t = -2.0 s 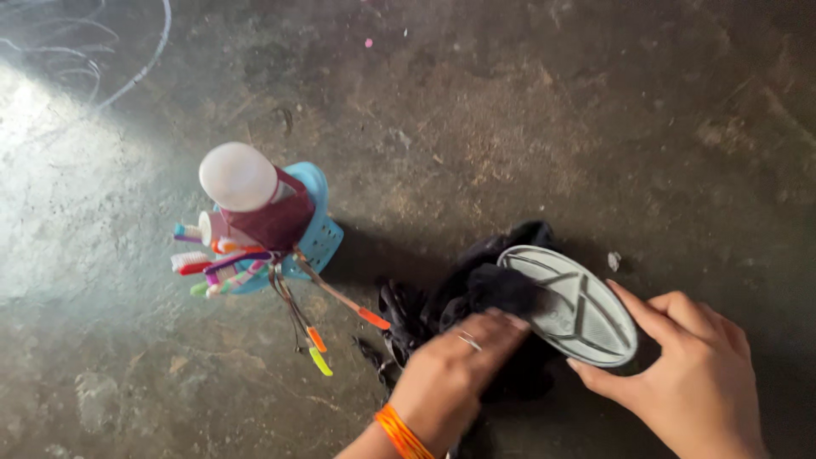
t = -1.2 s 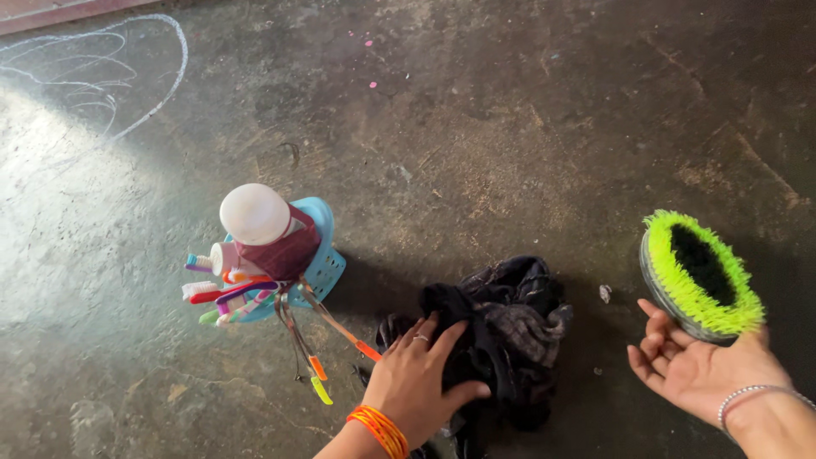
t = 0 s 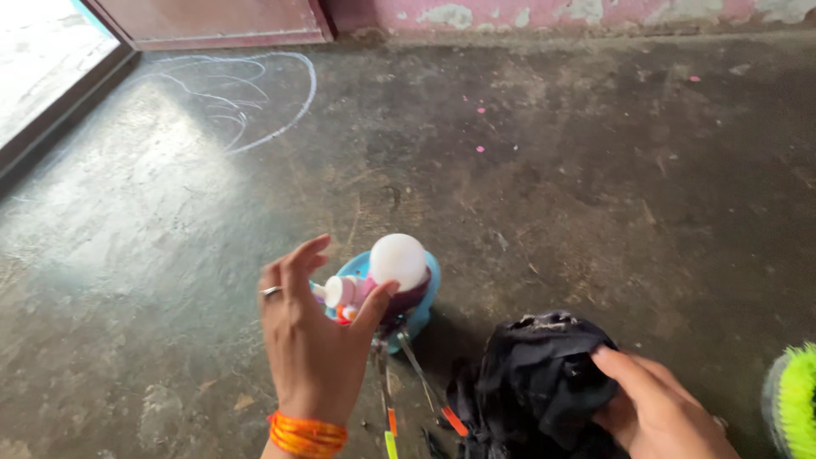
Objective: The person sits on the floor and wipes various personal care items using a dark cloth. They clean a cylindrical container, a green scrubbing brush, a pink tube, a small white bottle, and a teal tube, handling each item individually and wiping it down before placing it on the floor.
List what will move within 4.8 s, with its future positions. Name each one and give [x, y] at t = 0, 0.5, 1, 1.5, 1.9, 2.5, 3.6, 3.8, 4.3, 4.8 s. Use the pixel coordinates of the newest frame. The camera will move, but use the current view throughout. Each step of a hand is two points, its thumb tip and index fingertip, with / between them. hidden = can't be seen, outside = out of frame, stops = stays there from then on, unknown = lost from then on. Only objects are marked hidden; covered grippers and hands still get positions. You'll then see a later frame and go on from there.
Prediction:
dark cloth: [538, 385] [568, 389] [636, 444] outside [645, 440] [649, 417] outside outside outside outside
pink tube with white cap: [400, 283] [395, 273] [534, 338] outside [567, 395] [558, 447] [584, 364] [600, 394] [583, 436] outside
left hand: [390, 291]/[336, 246] [417, 278]/[377, 227] [533, 292]/[489, 245] [576, 452]/[579, 432] [543, 399]/[563, 418] [540, 408]/[559, 420] [575, 425]/[566, 402] [570, 451]/[577, 405] [521, 411]/[520, 372] outside/[532, 411]
right hand: [606, 373]/[576, 351] [657, 429]/[621, 379] [687, 431]/[675, 394] outside outside/[578, 437] [567, 427]/[576, 392] outside outside [688, 448]/[658, 399] outside/[690, 452]

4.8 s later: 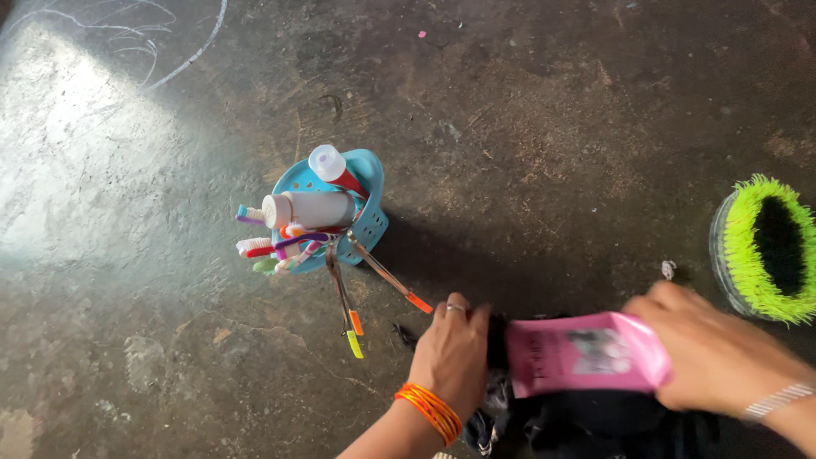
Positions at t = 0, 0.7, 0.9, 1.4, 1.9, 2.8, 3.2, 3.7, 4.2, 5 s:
dark cloth: [580, 414] [594, 357] [572, 402] [560, 405] [561, 406] [574, 406] [552, 381] [548, 411] [545, 414] [589, 383]
pink tube with white cap: [589, 353] [533, 299] [559, 330] [553, 330] [552, 328] [533, 317] [568, 311] [540, 338] [545, 345] [511, 317]
left hand: [471, 357]/[479, 312] [575, 397]/[612, 372] [506, 325]/[543, 292] [507, 325]/[539, 301] [505, 306]/[537, 286] [520, 377]/[555, 351] [486, 311]/[505, 273] [477, 332]/[506, 297] [487, 325]/[510, 286] [551, 415]/[594, 382]
right hand: [668, 382]/[634, 320] [571, 382]/[582, 340] [561, 395]/[589, 338] [557, 390]/[581, 334] [555, 389]/[583, 333] [559, 389]/[585, 332] [587, 385]/[596, 314] [567, 418]/[592, 340] [557, 402]/[585, 340] [567, 406]/[590, 345]

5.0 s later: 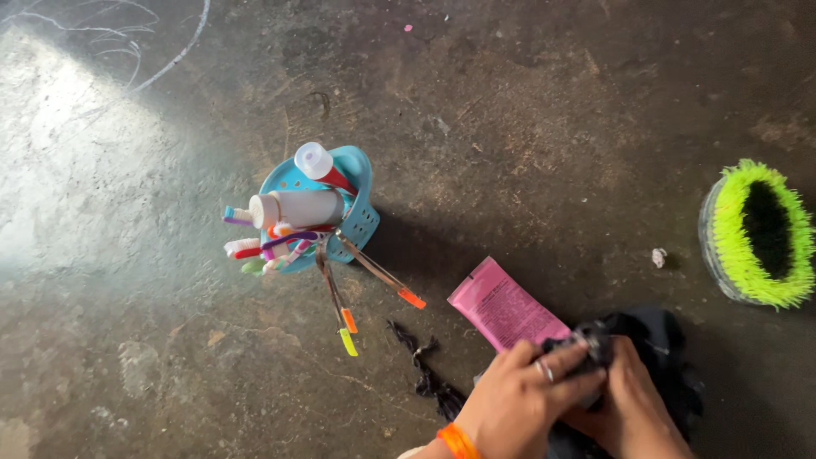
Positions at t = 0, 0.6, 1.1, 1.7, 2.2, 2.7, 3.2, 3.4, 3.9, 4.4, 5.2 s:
dark cloth: [587, 376] [536, 404] [543, 399] [537, 399] [543, 398] [565, 399] [557, 399] [541, 400] [589, 369] [598, 354] [548, 400]
pink tube with white cap: [507, 312] [528, 326] [545, 322] [525, 325] [549, 331] [530, 318] [526, 312] [538, 321] [539, 292] [528, 293] [527, 324]
left hand: [549, 411]/[592, 376] [475, 364]/[504, 319] [456, 310]/[474, 264] [453, 321]/[474, 279] [484, 322]/[508, 278] [502, 395]/[546, 353] [517, 372]/[549, 322] [458, 311]/[485, 266] [558, 370]/[602, 324] [581, 366]/[612, 326] [474, 346]/[503, 295]
right hand: [567, 400]/[587, 338] [548, 390]/[576, 330] [573, 378]/[594, 313] [579, 404]/[553, 350] [561, 388]/[604, 296] [565, 388]/[613, 291] [563, 386]/[596, 294] [559, 386]/[580, 298] [584, 387]/[603, 310] [583, 381]/[582, 333] [565, 392]/[581, 319]

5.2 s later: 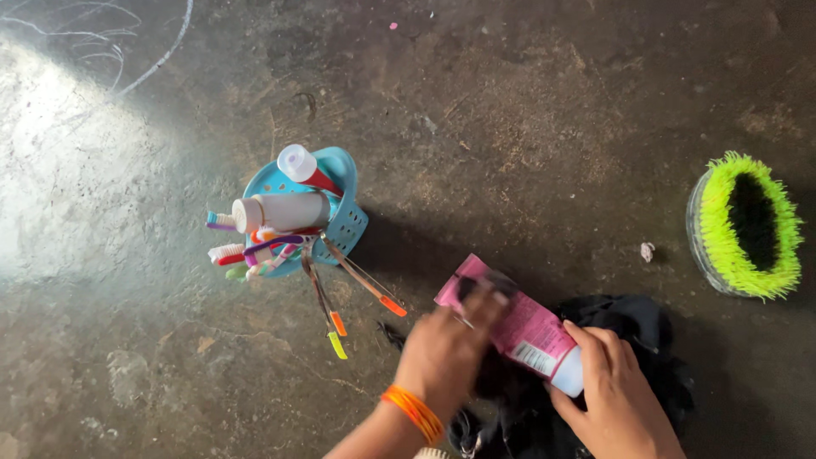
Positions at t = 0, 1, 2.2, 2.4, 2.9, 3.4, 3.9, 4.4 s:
dark cloth: [535, 402] [535, 398] [555, 401] [538, 403] [535, 401] [527, 399] [535, 403] [533, 402]
pink tube with white cap: [516, 325] [525, 331] [492, 313] [522, 333] [522, 331] [516, 326] [522, 335] [514, 336]
left hand: [462, 348]/[490, 297] [458, 322]/[484, 271] [498, 373]/[528, 323] [469, 344]/[500, 291] [471, 332]/[498, 280] [440, 340]/[452, 286] [454, 323]/[476, 276] [460, 372]/[478, 318]
right hand: [554, 392]/[569, 319] [548, 387]/[569, 322] [541, 384]/[558, 321] [544, 383]/[565, 319] [544, 382]/[566, 317] [539, 379]/[565, 316] [541, 388]/[556, 317] [543, 388]/[562, 320]

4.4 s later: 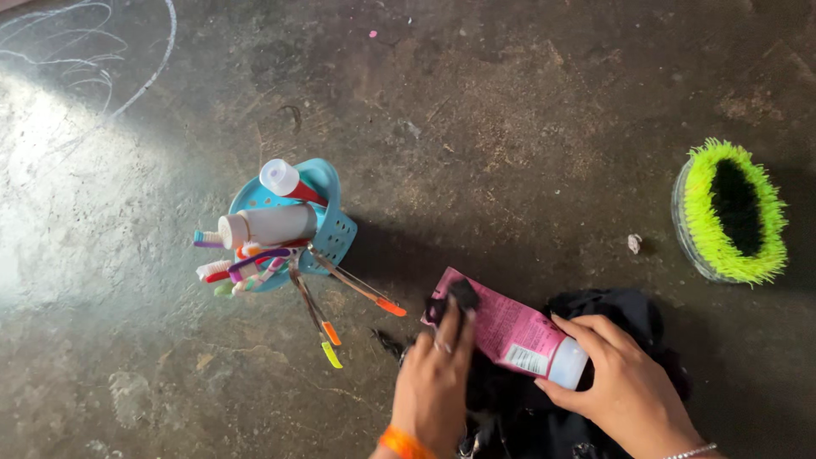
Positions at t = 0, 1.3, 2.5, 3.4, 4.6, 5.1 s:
dark cloth: [529, 395] [535, 379] [504, 348] [535, 337] [521, 321] [512, 335]
pink tube with white cap: [507, 330] [601, 339] [567, 309] [609, 127] stops
left hand: [455, 369]/[471, 313] [436, 356]/[457, 306] [455, 337]/[447, 291] [470, 323]/[453, 281] [237, 235]/[218, 205] [251, 225]/[234, 194]
right hand: [538, 380]/[555, 312] [562, 296]/[567, 238] [587, 313]/[568, 291] [628, 119]/[649, 129] [495, 356]/[495, 332] [550, 315]/[538, 311]

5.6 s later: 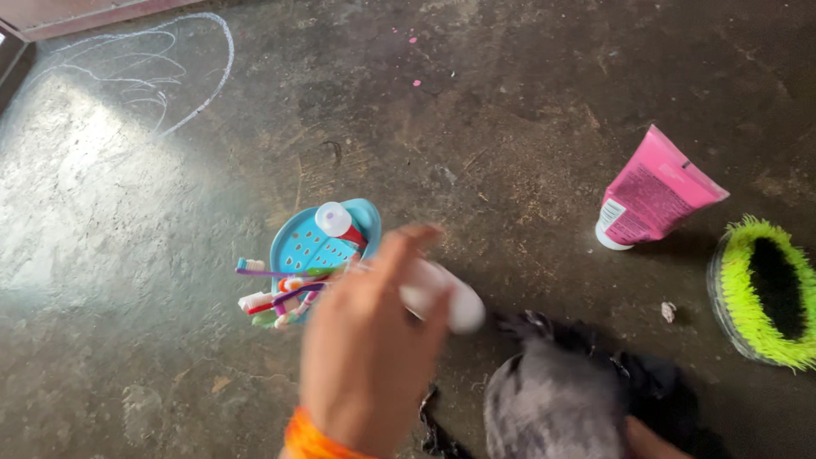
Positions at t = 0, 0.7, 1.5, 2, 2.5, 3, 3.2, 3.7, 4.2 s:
dark cloth: [567, 398] [621, 399] [575, 405] [574, 409] [607, 394] [569, 444] [557, 426] [621, 417] [612, 421]
small white bottle: [436, 293] [555, 380] [541, 353] [668, 338] [578, 343] [584, 368] [574, 384] [577, 401] [546, 410]
left hand: [442, 299]/[430, 241] [581, 365]/[547, 293] [583, 360]/[554, 280] [545, 382]/[537, 354] [597, 420]/[601, 404] [541, 444]/[547, 431] [484, 365]/[476, 344] [571, 413]/[571, 382] [507, 360]/[506, 365]
right hand: [585, 421]/[564, 386] [529, 440]/[537, 371] [543, 412]/[584, 329] [637, 342]/[652, 329] [619, 360]/[571, 355] [603, 366]/[588, 349] [569, 409]/[573, 359] [568, 424]/[563, 365] [559, 438]/[552, 379]

